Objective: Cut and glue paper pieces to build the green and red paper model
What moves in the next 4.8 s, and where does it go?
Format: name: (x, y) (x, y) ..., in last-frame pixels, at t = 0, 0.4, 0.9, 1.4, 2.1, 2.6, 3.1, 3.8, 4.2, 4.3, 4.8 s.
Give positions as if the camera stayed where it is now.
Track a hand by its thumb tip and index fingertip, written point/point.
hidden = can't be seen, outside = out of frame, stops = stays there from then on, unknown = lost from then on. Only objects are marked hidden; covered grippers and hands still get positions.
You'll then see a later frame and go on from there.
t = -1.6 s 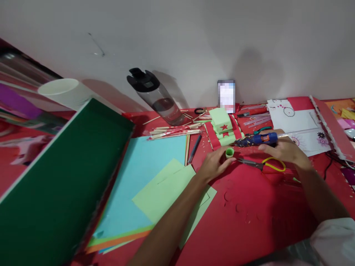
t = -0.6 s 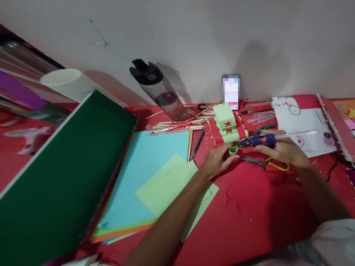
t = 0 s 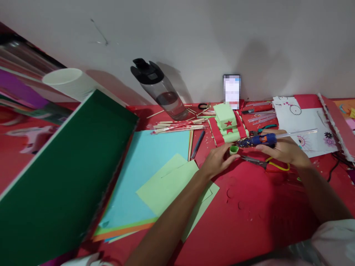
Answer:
blue hot glue gun: (260, 140) (261, 139) (263, 138) (265, 138) (267, 140) (266, 140) (265, 141) (262, 142) (260, 143) stops
right hand: (253, 145)/(259, 148) (254, 143)/(259, 148) (258, 142)/(263, 146) (261, 142)/(264, 145) (263, 145)/(265, 147) (261, 145)/(265, 145) (259, 146)/(268, 149) (256, 148)/(261, 150) (254, 148)/(258, 150) (255, 148)/(257, 149) (253, 145)/(258, 150)

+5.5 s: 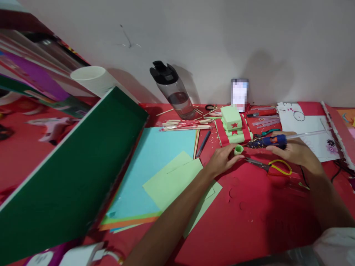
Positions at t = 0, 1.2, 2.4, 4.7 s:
blue hot glue gun: (270, 141) (270, 144) (277, 135) (292, 132)
left hand: (243, 156)/(240, 148) (243, 157)/(240, 147) (242, 159)/(237, 140) (223, 165)/(222, 167)
right hand: (265, 145)/(270, 150) (265, 148)/(273, 151) (271, 149)/(274, 144) (289, 140)/(298, 139)

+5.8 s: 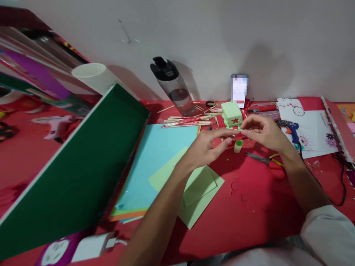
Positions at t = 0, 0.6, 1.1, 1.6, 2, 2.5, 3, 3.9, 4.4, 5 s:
small red paper circle: (239, 132) (242, 141) (240, 142) (240, 142) (241, 143) stops
left hand: (233, 139)/(240, 134) (236, 148)/(238, 130) (239, 152)/(242, 138) (240, 151)/(240, 142) (241, 151)/(239, 145) (243, 153)/(242, 143) (243, 152)/(240, 146) (243, 151)/(239, 149) stops
right hand: (240, 132)/(242, 131) (242, 140)/(246, 135) (241, 142)/(245, 137) (242, 141)/(244, 137) (243, 141)/(245, 136) (242, 145)/(241, 136) (241, 151)/(235, 141) (241, 150)/(236, 138) (239, 143)/(237, 136) (237, 147)/(236, 138)

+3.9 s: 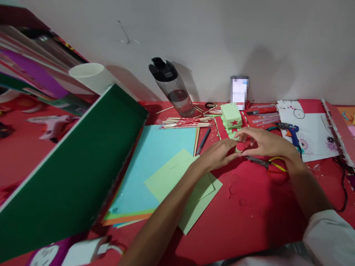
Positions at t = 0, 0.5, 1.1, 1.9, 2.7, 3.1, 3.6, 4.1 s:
small red paper circle: (241, 147) (241, 148) (240, 148) (241, 148) (241, 146) (241, 146) (241, 147) (236, 136)
left hand: (242, 154)/(238, 151) (243, 155)/(241, 151) (243, 155)/(240, 153) (243, 155)/(241, 152) (243, 154)/(240, 151) (243, 154)/(237, 154) (242, 154)/(242, 144) (239, 149)/(238, 131)
right hand: (240, 153)/(235, 141) (238, 145)/(236, 139) (236, 150)/(235, 140) (240, 141)/(240, 136) (244, 153)/(236, 142) (240, 155)/(240, 147) (242, 156)/(241, 146) (238, 148)/(235, 142)

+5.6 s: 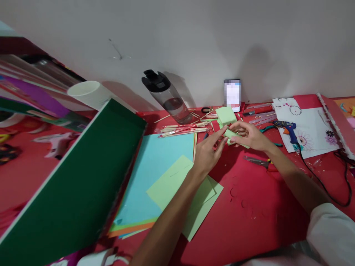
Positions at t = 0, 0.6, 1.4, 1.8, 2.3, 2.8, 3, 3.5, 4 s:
small red paper circle: (226, 130) (229, 128) (232, 132) (232, 137) (230, 136) (230, 135) (229, 135) (228, 136) (229, 139)
left hand: (226, 139)/(227, 126) (226, 141)/(230, 126) (223, 138)/(223, 131) (230, 143)/(230, 130) (228, 141)/(227, 132) (228, 141)/(228, 133) (228, 141)/(228, 133) (230, 142)/(229, 127) (234, 147)/(234, 132)
right hand: (229, 139)/(229, 131) (232, 134)/(231, 128) (235, 141)/(234, 130) (236, 144)/(232, 135) (232, 144)/(227, 134) (233, 143)/(226, 134) (233, 141)/(225, 133) (234, 140)/(228, 139) (235, 141)/(241, 148)

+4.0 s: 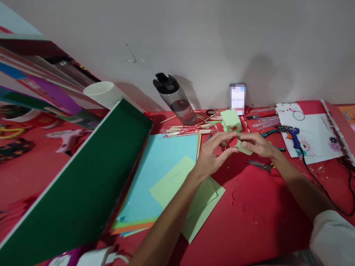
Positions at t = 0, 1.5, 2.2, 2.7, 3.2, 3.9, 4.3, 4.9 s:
green paper tube: (243, 147) (243, 144) (243, 144) (244, 144) (242, 139) (241, 140) (238, 148) (232, 158)
small red paper circle: (234, 142) (235, 139) (235, 138) (235, 135) (236, 126) hidden hidden hidden
left hand: (238, 149)/(239, 135) (232, 145)/(237, 138) (232, 147)/(238, 141) (227, 148)/(240, 142) (213, 139)/(214, 140) (210, 159)/(213, 160) (210, 157)/(215, 157) (208, 156)/(214, 158)
right hand: (240, 144)/(245, 150) (239, 145)/(230, 139) (238, 145)/(231, 139) (238, 141)/(232, 138) (239, 135)/(233, 130) (237, 138)/(241, 135) (239, 152)/(234, 147) (231, 164)/(222, 159)

